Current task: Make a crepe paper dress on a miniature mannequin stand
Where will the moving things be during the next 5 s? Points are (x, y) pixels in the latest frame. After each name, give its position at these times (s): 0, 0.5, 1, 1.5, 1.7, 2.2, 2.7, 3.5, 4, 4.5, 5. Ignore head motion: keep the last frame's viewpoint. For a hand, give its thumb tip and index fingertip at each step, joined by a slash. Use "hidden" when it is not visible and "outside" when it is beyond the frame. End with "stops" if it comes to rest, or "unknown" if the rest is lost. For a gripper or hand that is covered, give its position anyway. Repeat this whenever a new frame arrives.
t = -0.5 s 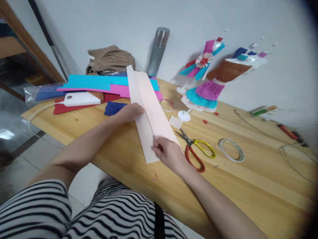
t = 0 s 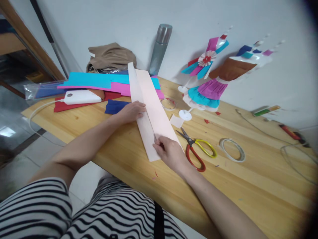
pale pink crepe paper sheet: (151, 112) (151, 112) (152, 112) (151, 111) (151, 111) (149, 112) (148, 111) (144, 103) stops
scissors with red and yellow handles: (191, 141) (191, 141) (191, 141) (191, 141) (191, 141) (191, 141) (190, 144) (187, 147) (184, 167) (177, 159) (172, 153)
right hand: (154, 145)/(158, 149) (157, 144)/(161, 148) (159, 146)/(155, 143) (153, 153)/(143, 151) (152, 152)/(143, 151) (160, 140)/(157, 139) (178, 139)/(173, 135) (194, 161)/(186, 145) (197, 163)/(185, 178) (185, 153)/(179, 168) (178, 149)/(170, 160)

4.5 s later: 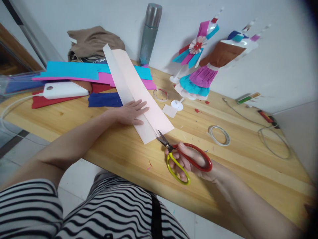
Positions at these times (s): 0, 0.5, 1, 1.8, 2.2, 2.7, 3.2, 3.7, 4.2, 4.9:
scissors with red and yellow handles: (169, 148) (165, 143) (165, 144) (161, 139) (160, 138) (159, 137) (155, 133) (157, 135) (155, 132) (154, 130)
right hand: (177, 142)/(172, 157) (170, 139)/(163, 150) (167, 142)/(164, 151) (162, 138)/(162, 147) (162, 133)/(159, 145) (160, 134)/(159, 145) (155, 130)/(156, 141) (157, 129)/(157, 141) (154, 125)/(154, 138) (153, 129)/(154, 139)

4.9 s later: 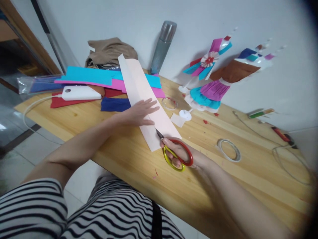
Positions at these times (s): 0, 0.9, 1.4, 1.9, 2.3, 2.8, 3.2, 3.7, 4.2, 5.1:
scissors with red and yellow handles: (163, 139) (171, 139) (172, 137) (168, 138) (169, 139) (167, 138) (167, 140) (175, 136) (166, 133) (160, 130)
left hand: (153, 123)/(157, 110) (145, 116)/(145, 124) (149, 112)/(143, 118) (150, 116)/(147, 115) (150, 119)/(148, 115) (151, 118)/(150, 114) (153, 117)/(151, 115) (152, 119)/(152, 116) (151, 119)/(151, 117) (149, 119)/(149, 116)
right hand: (162, 138)/(162, 147) (173, 135)/(168, 145) (176, 134)/(169, 143) (171, 135)/(166, 145) (176, 132)/(165, 146) (175, 133)/(163, 146) (171, 133)/(160, 145) (179, 126)/(171, 146) (168, 125)/(162, 143) (161, 128)/(160, 147)

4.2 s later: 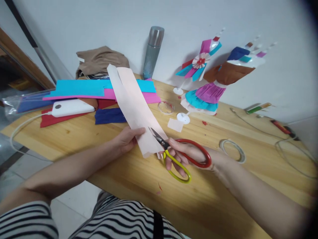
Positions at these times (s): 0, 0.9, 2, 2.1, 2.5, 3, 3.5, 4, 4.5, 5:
scissors with red and yellow handles: (165, 145) (159, 142) (158, 137) (157, 136) (155, 136) (154, 137) (154, 137) (153, 135) (152, 134) (151, 131)
right hand: (167, 138)/(162, 155) (159, 141)/(161, 160) (159, 131)/(159, 152) (157, 130)/(157, 152) (152, 136)/(158, 149) (150, 138)/(157, 148) (155, 133)/(158, 157) unknown

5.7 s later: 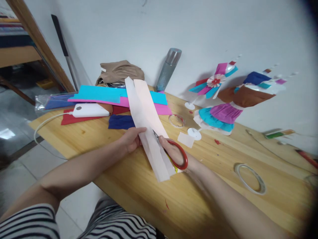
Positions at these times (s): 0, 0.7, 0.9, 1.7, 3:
pale pink crepe paper sheet: (148, 125) (148, 128) (148, 128) (154, 133) (153, 133)
scissors with red and yellow handles: (160, 141) (162, 153) (167, 155) (174, 163) (168, 151)
left hand: (148, 129)/(149, 127) (147, 129)/(147, 127) (148, 128)/(149, 125) (154, 132)/(159, 131) (154, 133)/(160, 133)
right hand: (158, 135)/(157, 152) (164, 147)/(158, 161) (171, 150)/(161, 164) (178, 163)/(171, 175) (170, 147)/(166, 170)

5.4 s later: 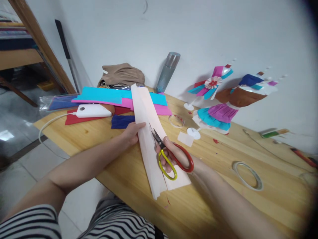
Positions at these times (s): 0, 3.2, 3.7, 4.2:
pale pink crepe paper sheet: (152, 134) (154, 139) stops
scissors with red and yellow handles: (162, 145) hidden (163, 132) (159, 130)
left hand: (148, 124)/(148, 125) (150, 128)/(150, 127) (149, 130)/(149, 130) (150, 131)/(151, 131)

